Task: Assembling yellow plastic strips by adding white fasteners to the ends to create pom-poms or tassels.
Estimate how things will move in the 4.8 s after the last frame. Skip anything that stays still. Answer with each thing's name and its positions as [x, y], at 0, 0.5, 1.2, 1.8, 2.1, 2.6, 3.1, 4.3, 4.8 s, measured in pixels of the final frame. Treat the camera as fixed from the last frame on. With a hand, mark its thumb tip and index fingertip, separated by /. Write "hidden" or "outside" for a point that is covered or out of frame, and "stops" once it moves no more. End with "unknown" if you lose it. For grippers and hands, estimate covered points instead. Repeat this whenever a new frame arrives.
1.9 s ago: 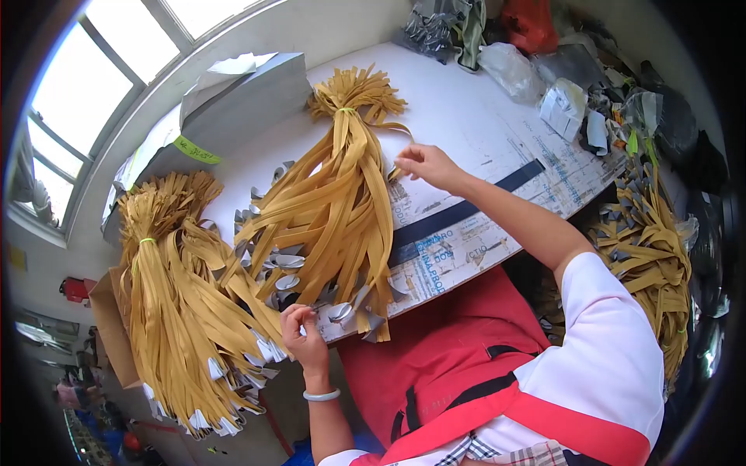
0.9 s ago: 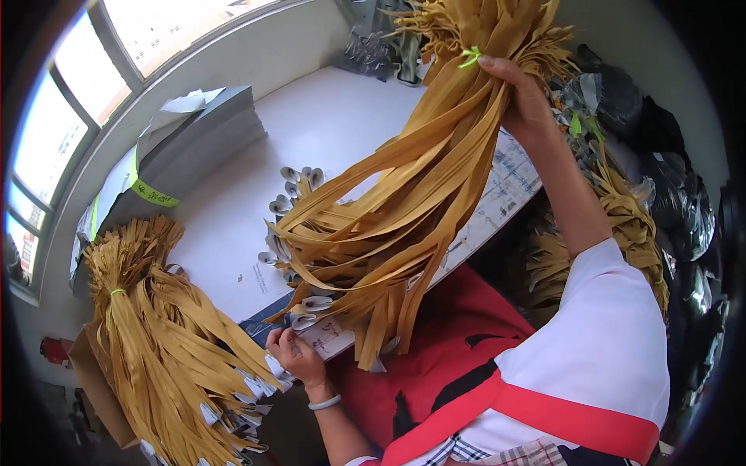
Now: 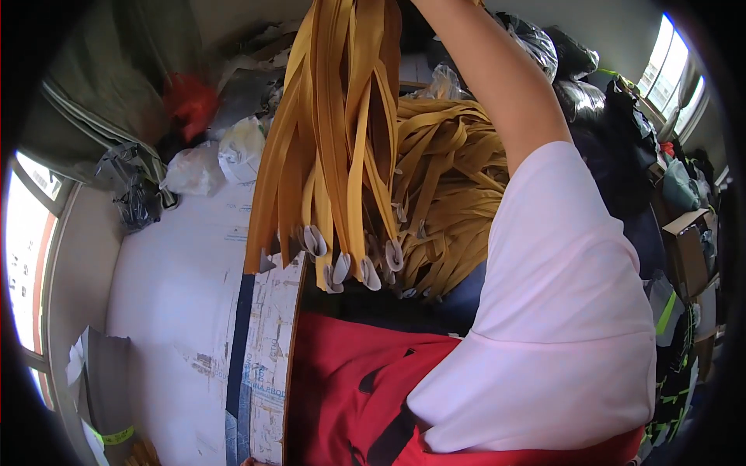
tied bundle of yellow strips with grey tips: [338, 116] [424, 144] [385, 146] stops
left hand: [250, 459]/[251, 458] [250, 462]/[248, 461] [257, 457]/[256, 456] outside outside unknown
right hand: outside [492, 120]/[498, 119] [287, 234]/[282, 233] [246, 377]/[243, 380] stops

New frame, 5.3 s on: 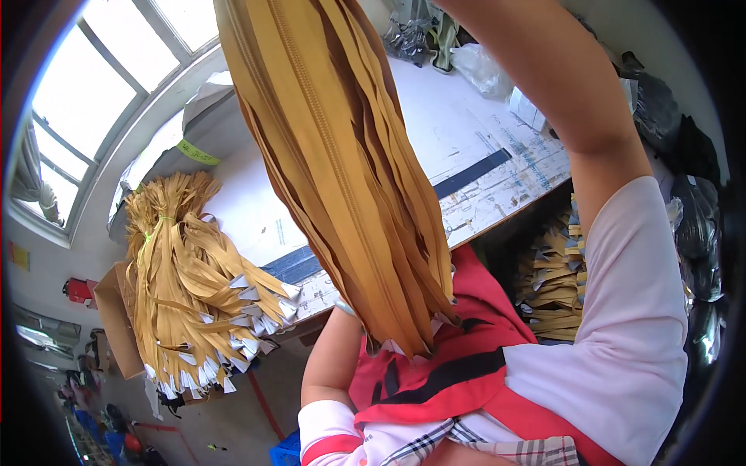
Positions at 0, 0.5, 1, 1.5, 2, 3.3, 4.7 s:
tied bundle of yellow strips with white tips: [391, 214] [393, 212] [382, 194] [369, 185] stops
left hand: [375, 231]/[386, 226] [413, 305]/[435, 305] [447, 300]/[457, 303] [375, 306]/[375, 299] [368, 288]/[375, 276] [357, 268]/[354, 264] [357, 268]/[350, 259]

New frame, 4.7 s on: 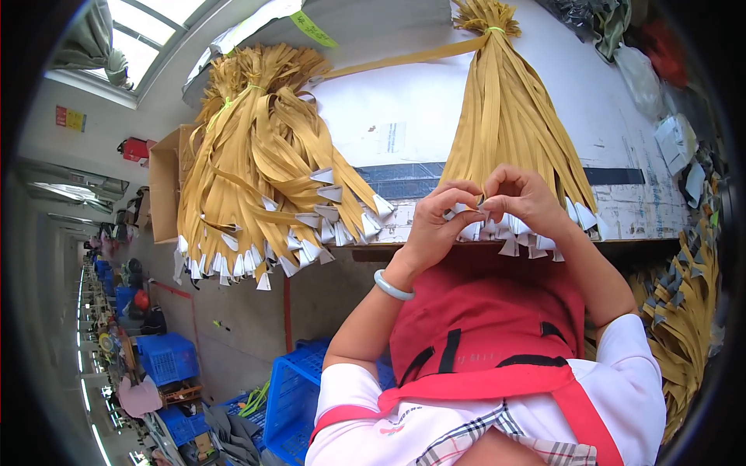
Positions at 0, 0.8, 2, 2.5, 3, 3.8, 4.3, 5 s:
left hand: [480, 216]/[478, 203] [470, 191]/[467, 193] [372, 172]/[366, 162] [462, 225]/[466, 212] [471, 219]/[467, 206] [467, 217]/[469, 212] [340, 167]/[330, 160] [460, 207]/[451, 198]
right hand: [486, 205]/[491, 198] [481, 204]/[489, 195] [490, 205]/[489, 200] [475, 225]/[478, 218] [480, 208]/[482, 206] [487, 210]/[487, 210] [513, 179]/[515, 185] [469, 194]/[469, 188]

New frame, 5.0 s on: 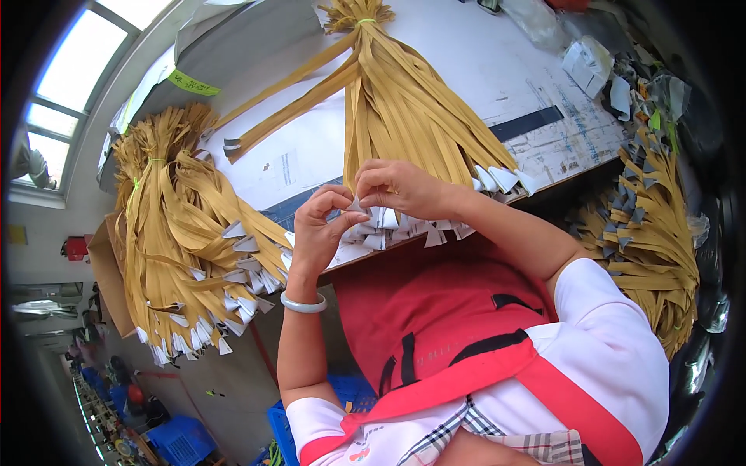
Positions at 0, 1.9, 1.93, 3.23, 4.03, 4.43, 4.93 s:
left hand: [364, 217]/[351, 212] [275, 201]/[276, 201] [294, 204]/[294, 203] [366, 204]/[354, 194] [363, 206]/[356, 202] [351, 211]/[346, 199] [340, 217]/[340, 215]
right hand: [366, 202]/[365, 196] [374, 143]/[367, 135] [346, 145]/[334, 120] [368, 195]/[373, 193] [374, 197]/[381, 192] [375, 199]/[371, 197] [390, 184]/[394, 189]

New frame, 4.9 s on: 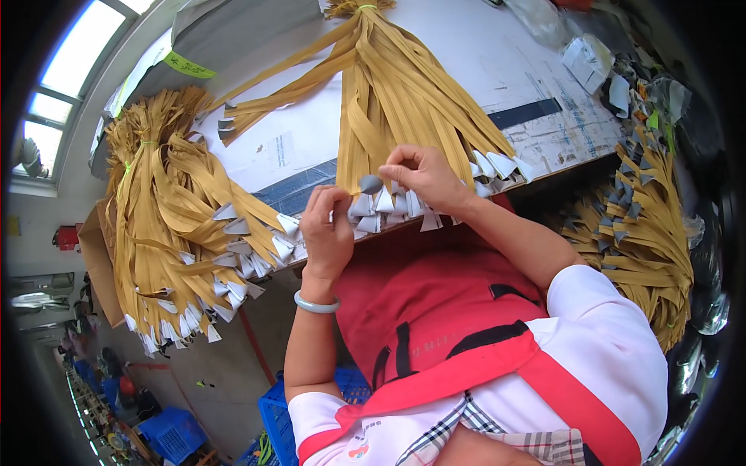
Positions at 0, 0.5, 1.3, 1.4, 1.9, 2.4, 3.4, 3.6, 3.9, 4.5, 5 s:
left hand: [335, 200]/[335, 197] [320, 197]/[320, 196] [355, 194]/[351, 183] [356, 197]/[352, 185] [350, 178]/[347, 175] [363, 192]/[356, 194] [354, 203]/[350, 197] [351, 193]/[345, 188] [339, 190]/[338, 191] [345, 193]/[346, 187] [241, 196]/[235, 192]
right hand: [387, 166]/[391, 172] [364, 150]/[370, 145] [355, 177]/[355, 166] [356, 184]/[358, 176] [360, 178]/[362, 171] [367, 178]/[371, 179] [358, 201]/[359, 196] [358, 196]/[361, 189] [355, 196]/[359, 185] [359, 179]/[358, 179] [382, 163]/[387, 160]

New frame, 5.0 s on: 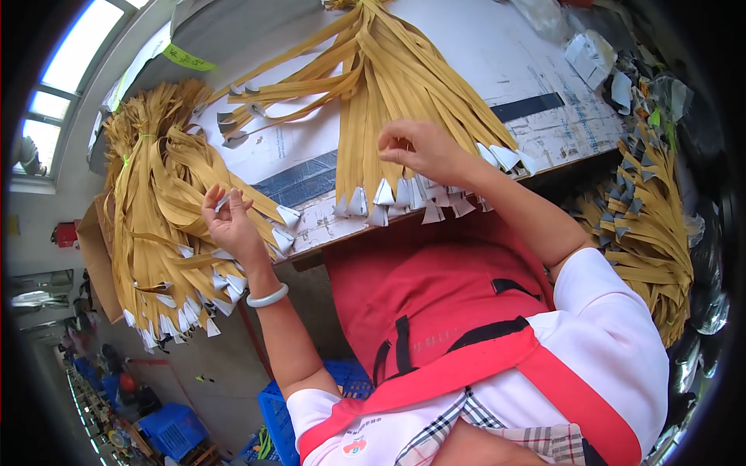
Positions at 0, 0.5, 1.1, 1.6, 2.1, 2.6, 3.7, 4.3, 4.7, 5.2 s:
left hand: [239, 187]/[234, 183] [379, 191]/[377, 181] [359, 177]/[357, 179] [357, 180]/[359, 179] [265, 186]/[262, 178] [379, 197]/[375, 192] [379, 183]/[374, 173] [379, 190]/[373, 188] [256, 171]/[250, 170] [364, 217]/[363, 208]
right hand: [384, 154]/[389, 150] [388, 188]/[390, 183] [368, 182]/[374, 169] [374, 164]/[375, 162] [406, 147]/[410, 145] [396, 178]/[397, 172] [387, 175]/[394, 172] [388, 175]/[393, 174] [393, 155]/[397, 156] [380, 211]/[379, 204]

